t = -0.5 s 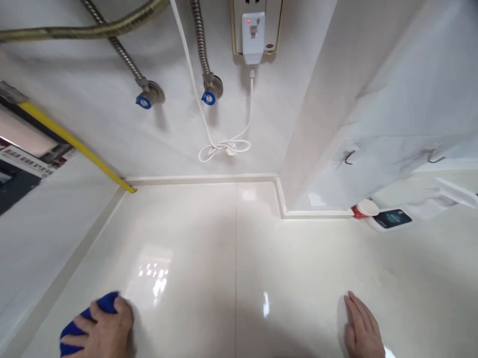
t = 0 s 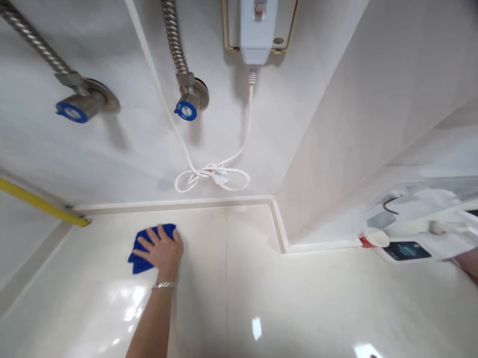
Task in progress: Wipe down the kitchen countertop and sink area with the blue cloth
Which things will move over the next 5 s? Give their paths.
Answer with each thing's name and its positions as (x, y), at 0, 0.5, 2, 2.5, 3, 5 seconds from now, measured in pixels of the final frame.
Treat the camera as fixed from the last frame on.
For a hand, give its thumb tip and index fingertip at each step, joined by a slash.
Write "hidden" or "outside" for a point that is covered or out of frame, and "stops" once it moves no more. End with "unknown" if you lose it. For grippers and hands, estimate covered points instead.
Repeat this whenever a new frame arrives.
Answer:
blue cloth: (152, 247) (241, 238) hidden hidden outside (257, 243)
left hand: (174, 231)/(159, 226) (262, 245)/(253, 227) unknown

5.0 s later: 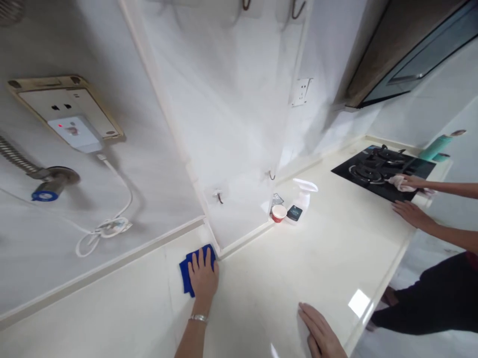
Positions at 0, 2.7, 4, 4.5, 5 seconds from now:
blue cloth: (198, 268) (271, 313) (333, 300) (377, 252) (275, 269)
right hand: (314, 335)/(300, 313) (271, 337)/(257, 304) (339, 314)/(327, 286) (373, 253)/(383, 246) (267, 283)/(271, 261)

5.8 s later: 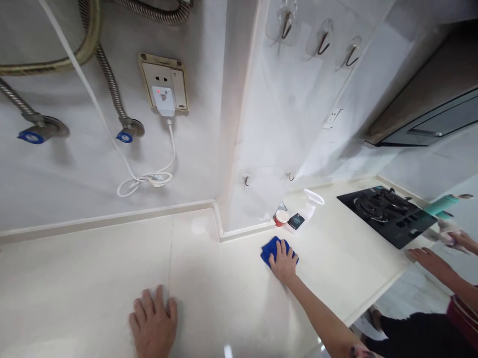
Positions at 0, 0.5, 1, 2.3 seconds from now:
blue cloth: (278, 253) (230, 267) (230, 293) (230, 290)
left hand: (170, 304)/(158, 289) (171, 301)/(158, 289) (185, 297)/(177, 286) (244, 304)/(241, 282)
right hand: (273, 254)/(278, 241) (219, 276)/(228, 254) (256, 307)/(249, 290) (282, 324)/(272, 314)

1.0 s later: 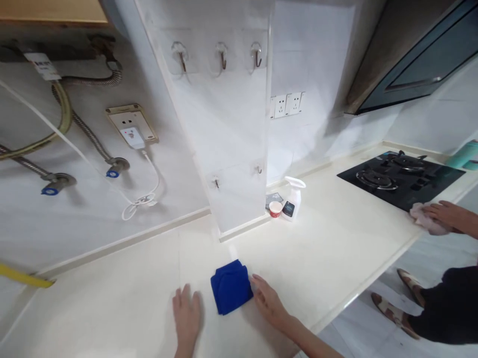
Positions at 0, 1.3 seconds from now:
left hand: (193, 295)/(188, 286) (246, 294)/(241, 276)
right hand: (256, 295)/(250, 282) (284, 307)/(273, 300)

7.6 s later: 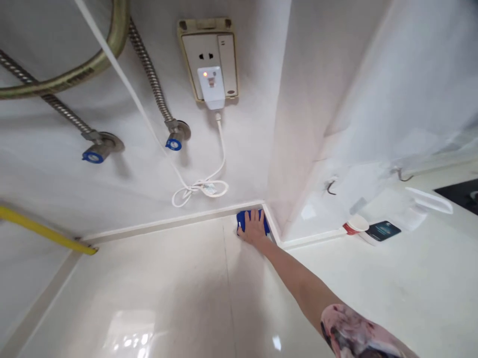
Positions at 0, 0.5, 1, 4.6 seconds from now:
blue cloth: (252, 222) (223, 234) (185, 241) outside
right hand: (240, 227)/(248, 212) (211, 240)/(220, 223) (169, 259)/(175, 236) outside

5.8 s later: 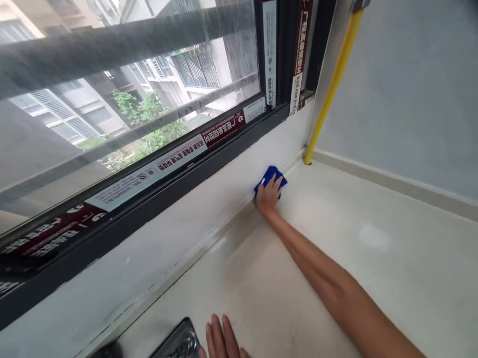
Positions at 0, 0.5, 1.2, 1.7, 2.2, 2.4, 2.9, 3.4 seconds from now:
blue cloth: (270, 183) (209, 246) (252, 171) (148, 260) (182, 222) (209, 213) (142, 258) (149, 255)
right hand: (262, 184)/(274, 173) (207, 263)/(200, 246) (239, 177)/(250, 162) (150, 284)/(120, 287) (192, 235)/(163, 241) (214, 226)/(199, 216) (137, 283)/(111, 270) (146, 274)/(124, 277)

